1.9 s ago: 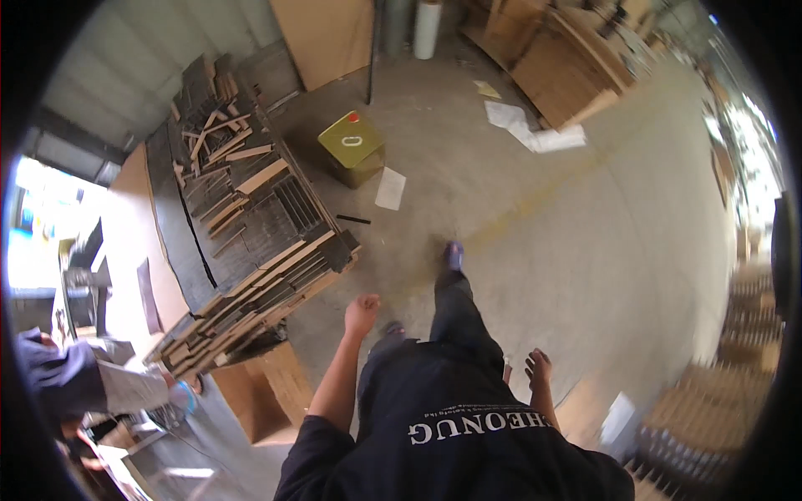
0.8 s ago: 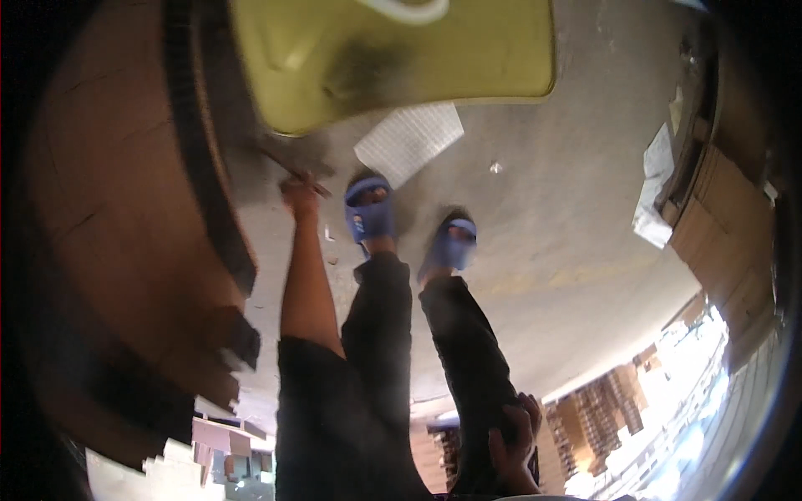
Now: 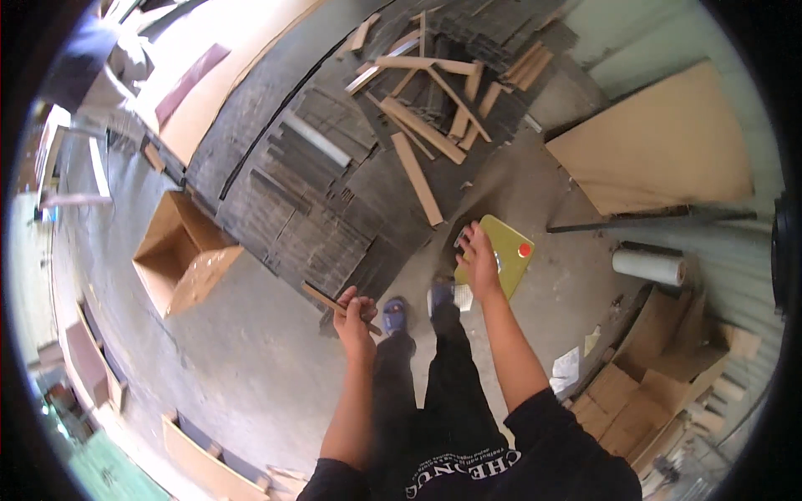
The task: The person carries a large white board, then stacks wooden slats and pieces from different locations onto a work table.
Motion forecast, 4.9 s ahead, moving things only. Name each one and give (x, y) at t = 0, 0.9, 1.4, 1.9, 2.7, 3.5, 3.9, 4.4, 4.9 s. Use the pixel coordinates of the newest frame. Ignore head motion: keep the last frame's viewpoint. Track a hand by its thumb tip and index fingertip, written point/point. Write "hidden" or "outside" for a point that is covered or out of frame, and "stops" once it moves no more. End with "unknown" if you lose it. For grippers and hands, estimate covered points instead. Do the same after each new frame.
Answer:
dark-faced wooden slat: (338, 308) (303, 346) (327, 306) (327, 308) (338, 315) hidden hidden hidden hidden
bundle of dark wooden slats: (345, 313) (345, 313) (346, 317) (350, 323) (359, 325) (364, 330) (382, 345) (393, 348) (390, 390)
left hand: (355, 301)/(354, 292) (330, 344)/(327, 344) (341, 316)/(336, 307) (343, 315)/(342, 309) (361, 343)/(348, 312) (374, 358)/(358, 326) (397, 371)/(374, 353) (408, 374)/(388, 363) (414, 415)/(392, 405)
right hand: (478, 234)/(471, 228) (430, 267)/(413, 283) (389, 294)/(369, 294) (376, 298)/(365, 295) (385, 312)/(375, 308) (386, 331)/(384, 323) (396, 345)/(397, 340) (407, 351)/(406, 352) (400, 396)/(401, 383)

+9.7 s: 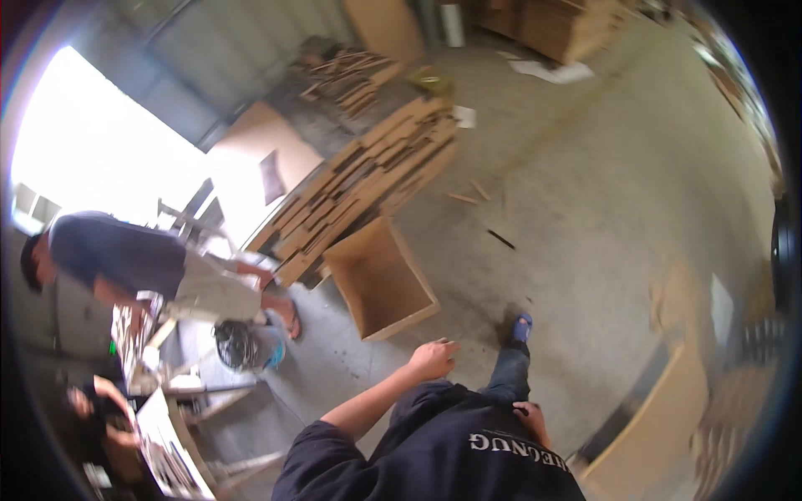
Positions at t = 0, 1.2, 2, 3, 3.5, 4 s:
loose wooden slat: (501, 239) (493, 259) (507, 227) (407, 115) hidden hidden
loose wooden slat: (506, 198) (506, 217) (528, 209) (404, 102) hidden hidden
loose wooden slat: (462, 198) (462, 198) (505, 212) (395, 87) hidden hidden
loose wooden slat: (480, 189) (480, 189) (525, 201) (405, 85) hidden hidden
left hand: (452, 362)/(455, 348) (503, 261)/(495, 266) (505, 229)/(507, 232) (410, 113)/(406, 119) (379, 94)/(381, 100) (379, 87)/(380, 93)
right hand: (515, 413)/(517, 406) (506, 223)/(513, 216) (528, 217)/(527, 222) (413, 73)/(412, 80) (373, 76)/(373, 87) (376, 78)/(379, 85)

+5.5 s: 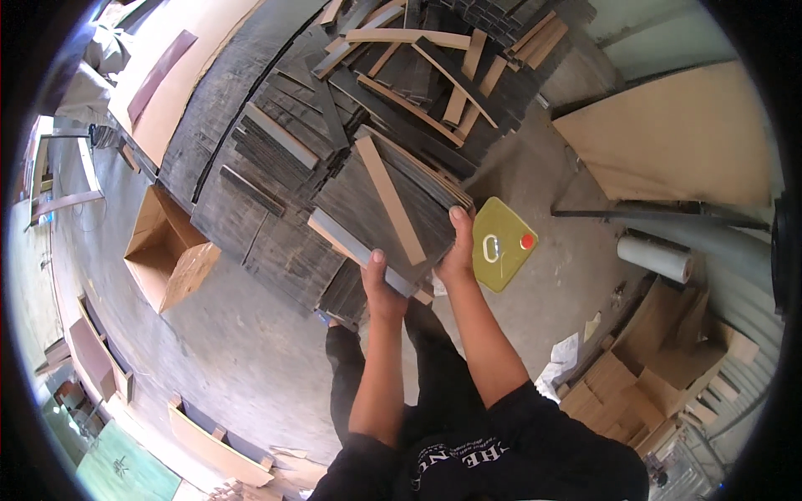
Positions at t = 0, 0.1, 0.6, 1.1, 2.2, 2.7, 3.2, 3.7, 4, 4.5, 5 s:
wide stack of dark wooden slats: (391, 213) (387, 218) (223, 368) (127, 418) (49, 354) (31, 305) hidden hidden hidden hidden hidden
left hand: (374, 252)/(381, 230) (372, 262)/(378, 237) (235, 398)/(234, 364) (140, 430)/(141, 412) (55, 364)/(57, 353) (36, 315)/(39, 305) unknown
right hand: (458, 210)/(452, 192) (460, 218)/(448, 201) (296, 360)/(280, 325) (127, 396)/(131, 381) (49, 337)/(53, 329) (32, 292)/(35, 284) unknown

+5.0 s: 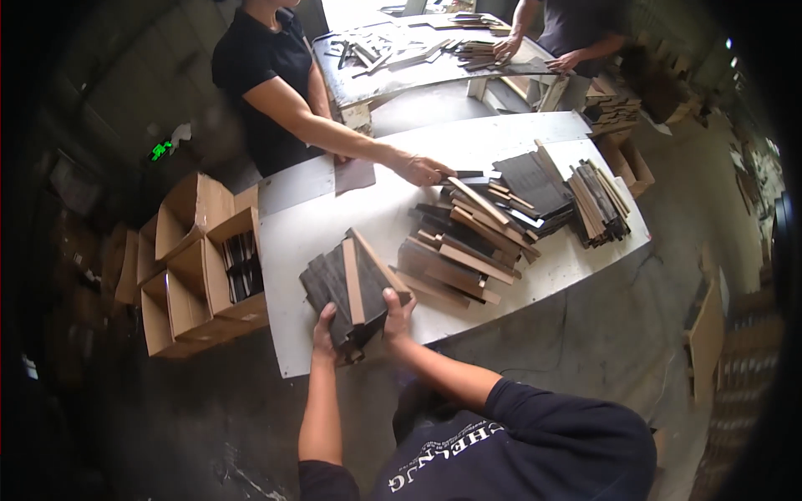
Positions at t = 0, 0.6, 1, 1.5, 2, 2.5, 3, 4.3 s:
wide stack of dark wooden slats: (352, 292) (361, 275) (360, 279) (351, 284) (351, 284) hidden hidden hidden
left hand: (332, 306)/(343, 296) (336, 285)/(325, 277) (325, 298)/(307, 298) (238, 427)/(210, 411) (199, 434)/(201, 437) (210, 470)/(210, 470) (126, 406)/(126, 406) (118, 236)/(120, 235)
right hand: (390, 291)/(401, 288) (406, 264)/(414, 261) (442, 278)/(438, 273) (248, 383)/(241, 396) (191, 360)/(196, 367) (137, 353)/(137, 347) (158, 351)/(164, 348) (141, 327)/(141, 329)

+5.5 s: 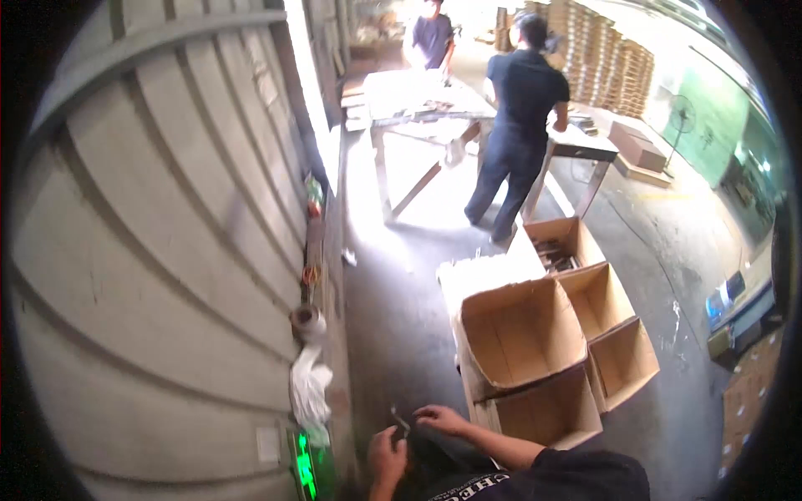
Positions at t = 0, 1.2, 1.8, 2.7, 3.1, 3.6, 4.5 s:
left hand: (406, 443)/(399, 432) (379, 170)/(380, 162) (371, 129)/(372, 130) (381, 123)/(386, 125) (378, 103)/(382, 104) (378, 113)/(381, 115) (368, 95)/(372, 96)
right hand: (422, 420)/(418, 413) (362, 170)/(359, 173) (366, 125)/(364, 127) (389, 117)/(388, 117) (394, 111)/(394, 112) (391, 108)/(391, 108) (374, 94)/(377, 95)

